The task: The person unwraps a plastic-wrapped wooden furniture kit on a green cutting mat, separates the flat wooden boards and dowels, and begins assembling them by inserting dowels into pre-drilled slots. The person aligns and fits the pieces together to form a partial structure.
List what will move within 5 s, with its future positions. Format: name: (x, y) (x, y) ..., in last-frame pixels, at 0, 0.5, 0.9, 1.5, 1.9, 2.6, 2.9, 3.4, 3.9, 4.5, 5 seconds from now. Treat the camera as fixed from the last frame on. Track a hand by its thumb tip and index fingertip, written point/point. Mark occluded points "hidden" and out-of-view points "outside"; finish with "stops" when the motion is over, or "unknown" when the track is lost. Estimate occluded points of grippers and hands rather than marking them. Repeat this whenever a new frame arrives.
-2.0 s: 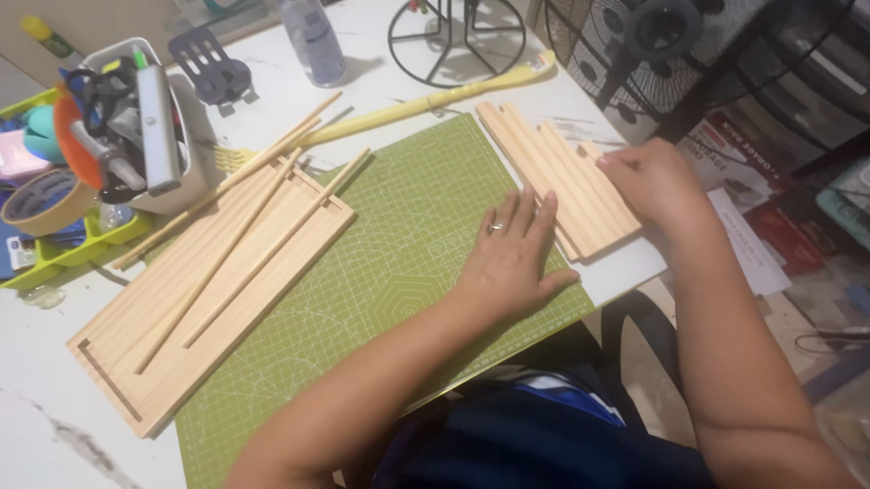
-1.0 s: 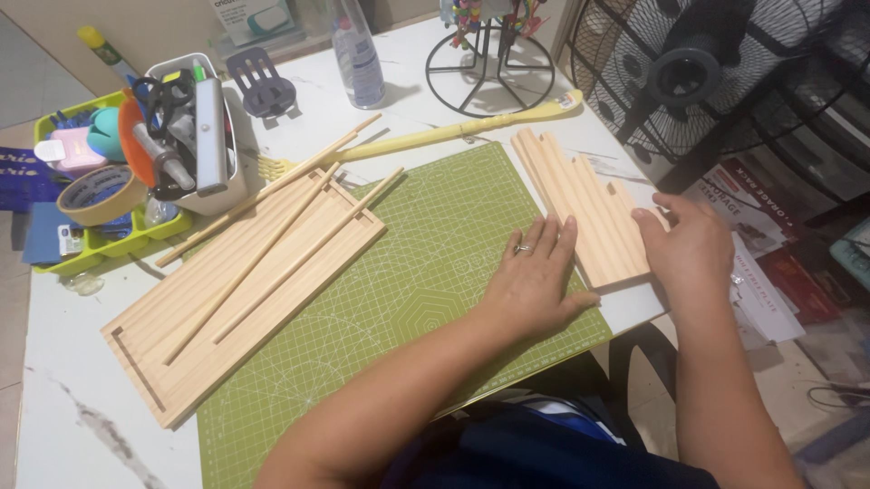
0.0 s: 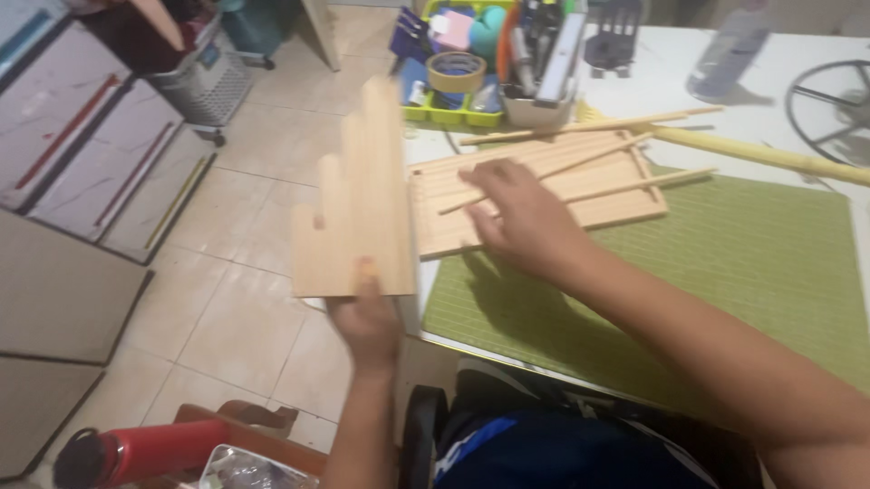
stepped wooden side panel: (359, 211) (348, 237) (378, 240) (403, 245) (415, 242) (414, 245) (410, 235) stops
slotted wooden base board: (544, 193) (540, 196) (573, 218) (592, 230) (604, 231) (599, 238) stops
wooden dowel: (551, 173) (551, 173) (551, 173) (551, 173) (551, 173) (551, 173) (617, 241) outside outside outside outside
wooden dowel: (618, 187) (618, 187) (618, 187) (618, 187) (618, 187) (618, 187) (618, 187) (711, 250) (729, 252) (718, 245) (706, 241)
yellow back scratcher: (734, 149) (734, 149) (734, 149) (734, 149) (734, 149) (734, 149) (734, 149) (734, 149) (734, 149) (782, 142) (732, 137)
black wire rack with beads: (836, 109) (836, 109) (836, 109) (836, 109) (836, 109) (836, 109) (836, 109) (836, 109) (836, 109) (836, 109) outside
left hand: (364, 267)/(335, 233) (325, 266)/(303, 250) (355, 265)/(272, 257) (375, 271)/(330, 261) (387, 279)/(348, 256) (389, 282)/(351, 252) (487, 249)/(477, 217) (641, 281)/(627, 277) (641, 276)/(646, 267) (635, 270)/(638, 264) (637, 263)/(633, 255)
right hand: (472, 212)/(466, 172) (400, 217)/(410, 181) (435, 229)/(441, 192) (450, 246)/(455, 203) (458, 244)/(463, 204) (538, 240)/(537, 218) (667, 238)/(665, 230) outside outside outside (864, 138)/outside

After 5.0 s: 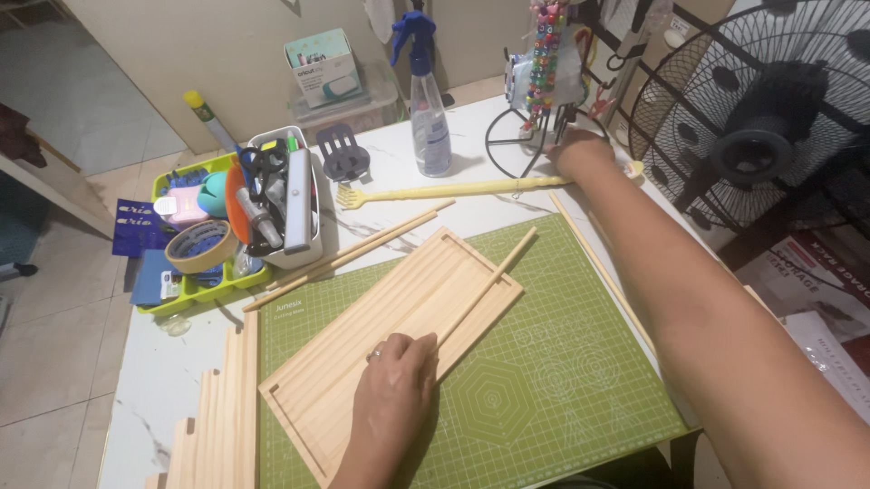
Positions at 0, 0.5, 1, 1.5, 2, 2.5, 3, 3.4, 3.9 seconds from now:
stepped wooden side panel: (217, 421) (217, 421) (217, 421) (217, 421) (217, 421) (217, 421) (248, 415) (216, 454) (156, 479)
stepped wooden side panel: (653, 332) (690, 313) (715, 301) (672, 272) stops
wooden dowel: (469, 308) (472, 305) (479, 312) (470, 291) (205, 403) (134, 459) (132, 456) (120, 485) (194, 466)
black wire rack with beads: (541, 109) (527, 105) (523, 121) stops
left hand: (432, 354)/(428, 344) (431, 355)/(431, 345) (434, 363)/(434, 347) (438, 378)/(429, 345) outside/(217, 468) outside outside outside outside
right hand: (544, 148)/(568, 141) (553, 144)/(564, 138) (600, 277)/(604, 235) (532, 302)/(520, 271) (349, 397)/(323, 372) (240, 323)/(228, 307) (228, 278)/(229, 278) (264, 395)/(255, 365) (250, 363)/(244, 333)

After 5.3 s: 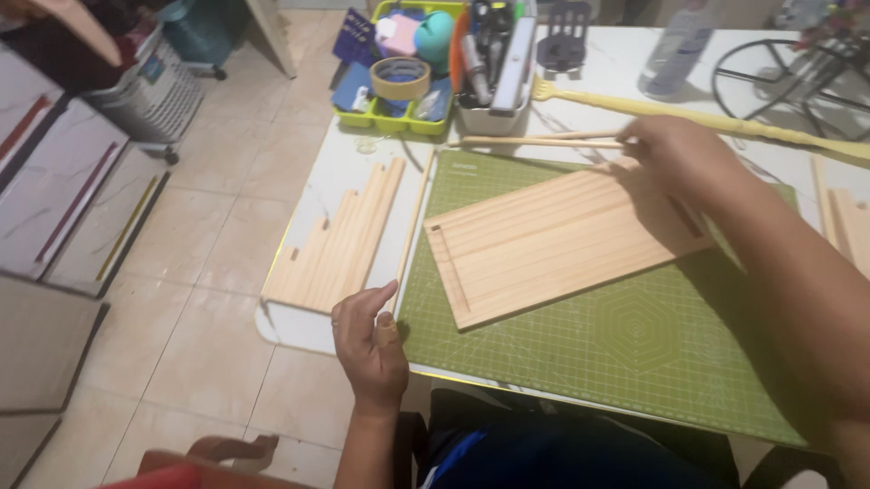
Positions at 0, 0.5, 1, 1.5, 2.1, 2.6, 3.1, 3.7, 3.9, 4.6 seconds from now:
slotted wooden base board: (564, 242) (564, 242) (564, 242) (564, 242) (567, 247) (583, 255) (588, 262) (607, 275) stops
wooden dowel: (413, 228) (409, 251) stops
wooden dowel: (585, 136) outside outside (867, 274) stops
wooden dowel: (551, 143) (551, 143) (551, 143) (552, 131) (575, 136) (383, 219) (391, 194) (393, 240) stops
left hand: (389, 311)/(393, 286) (529, 291)/(538, 272) (594, 302)/(600, 286) (567, 170)/(570, 157) (576, 133)/(578, 128) (367, 251)/(360, 237) (404, 228)/(389, 209) (513, 336)/(486, 250) (519, 383)/(502, 273) (520, 404)/(515, 294)
right hand: (633, 150)/(627, 146) outside (845, 331)/(857, 313) (619, 239)/(621, 205) (565, 217)/(566, 186) (578, 232)/(582, 197) (586, 238)/(591, 203) (710, 351)/(748, 301) (665, 417)/(704, 325) (666, 426)/(698, 330)

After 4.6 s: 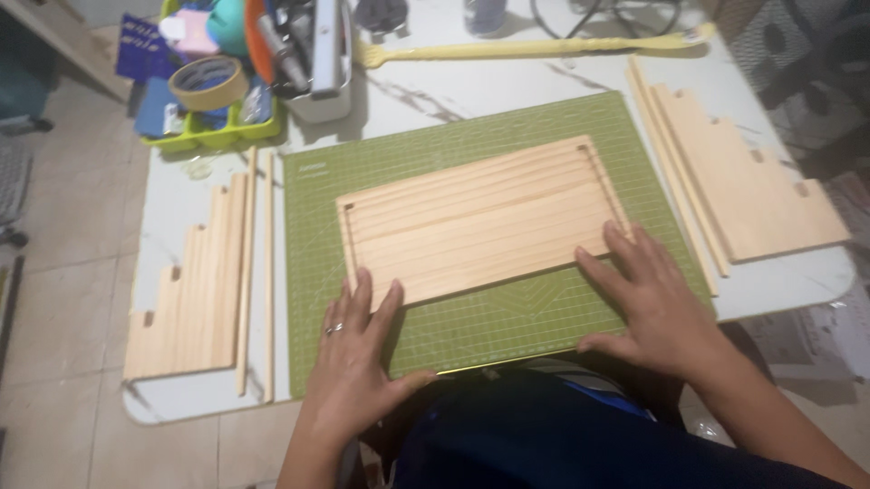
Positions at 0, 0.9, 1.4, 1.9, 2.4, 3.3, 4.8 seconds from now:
stepped wooden side panel: (741, 183) (741, 183) (739, 180) (754, 180) (638, 128) (536, 192) (522, 140)
left hand: (440, 380)/(402, 275) (404, 304)/(372, 253) (404, 305)/(373, 254) (404, 305)/(373, 254) (457, 208)/(455, 184) (491, 210)/(492, 169) (434, 92)/(447, 71)
right hand: (575, 347)/(577, 250) (758, 218)/(831, 175) (780, 196)/(813, 180) (822, 178)/(844, 182) (756, 142)/(786, 139) (621, 184)/(655, 178) (574, 123)/(552, 132)

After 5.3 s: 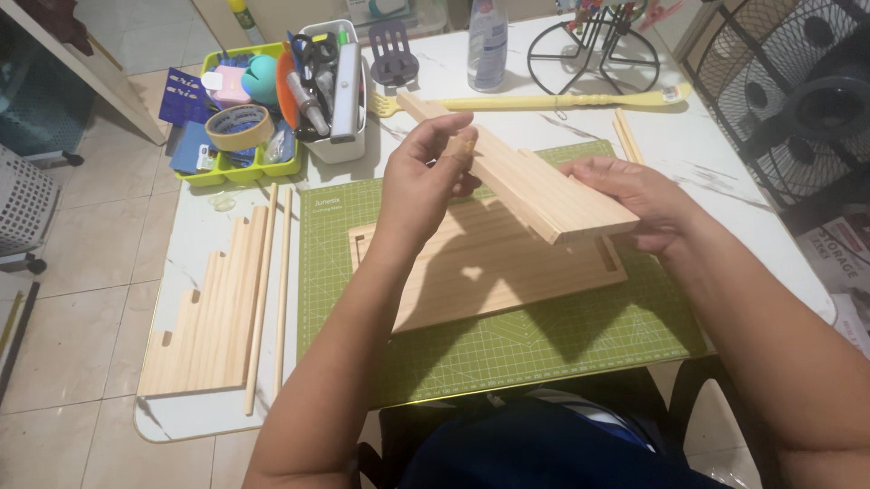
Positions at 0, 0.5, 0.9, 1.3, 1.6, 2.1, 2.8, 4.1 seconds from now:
stepped wooden side panel: (530, 179) (535, 184) (621, 143) (651, 149) (641, 150) (638, 157) (636, 148) (645, 159)
left hand: (471, 138)/(471, 122) (487, 151)/(473, 127) (590, 103)/(600, 75) (617, 125)/(636, 101) (611, 133)/(631, 114) (611, 130)/(629, 114) (605, 128)/(623, 122) (649, 63)/(683, 75)
right hand: (577, 168)/(559, 175) (605, 163)/(578, 144) (647, 178)/(643, 135) (650, 203)/(676, 156) (635, 220)/(666, 171) (623, 231)/(649, 166) (618, 236)/(635, 177) (615, 209)/(614, 191)

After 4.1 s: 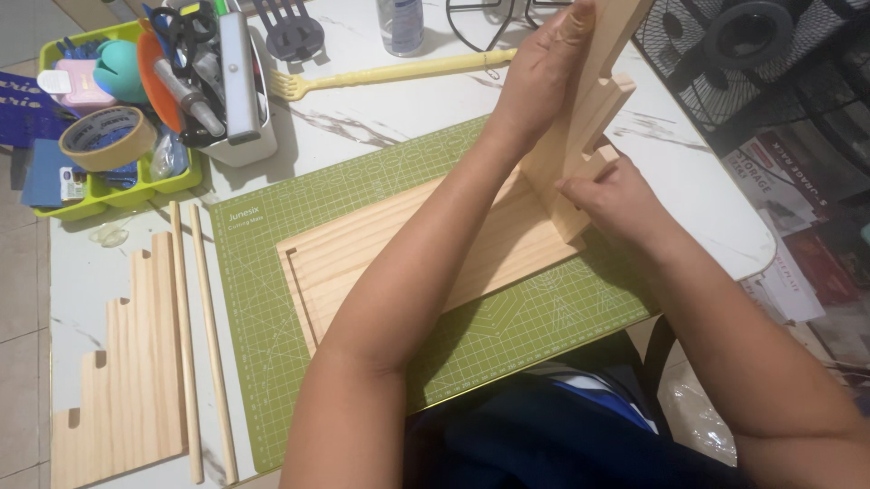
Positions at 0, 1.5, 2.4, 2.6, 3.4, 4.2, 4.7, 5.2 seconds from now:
stepped wooden side panel: (587, 122) (581, 92) (571, 117) (569, 112) (574, 116) (569, 111) (576, 124) (561, 184)
left hand: (581, 12)/(617, 20) (563, 26)/(595, 27) (545, 45)/(578, 46) (519, 51)/(567, 55) (527, 68)/(564, 70) (524, 60)/(560, 67) (480, 111)/(484, 105) (359, 241)/(342, 220)
right hand: (562, 180)/(558, 159) (561, 191)/(566, 137) (560, 185)/(563, 125) (584, 135)/(586, 51) (556, 26)/outside (554, 21)/outside (556, 31)/outside (394, 234)/(374, 194)

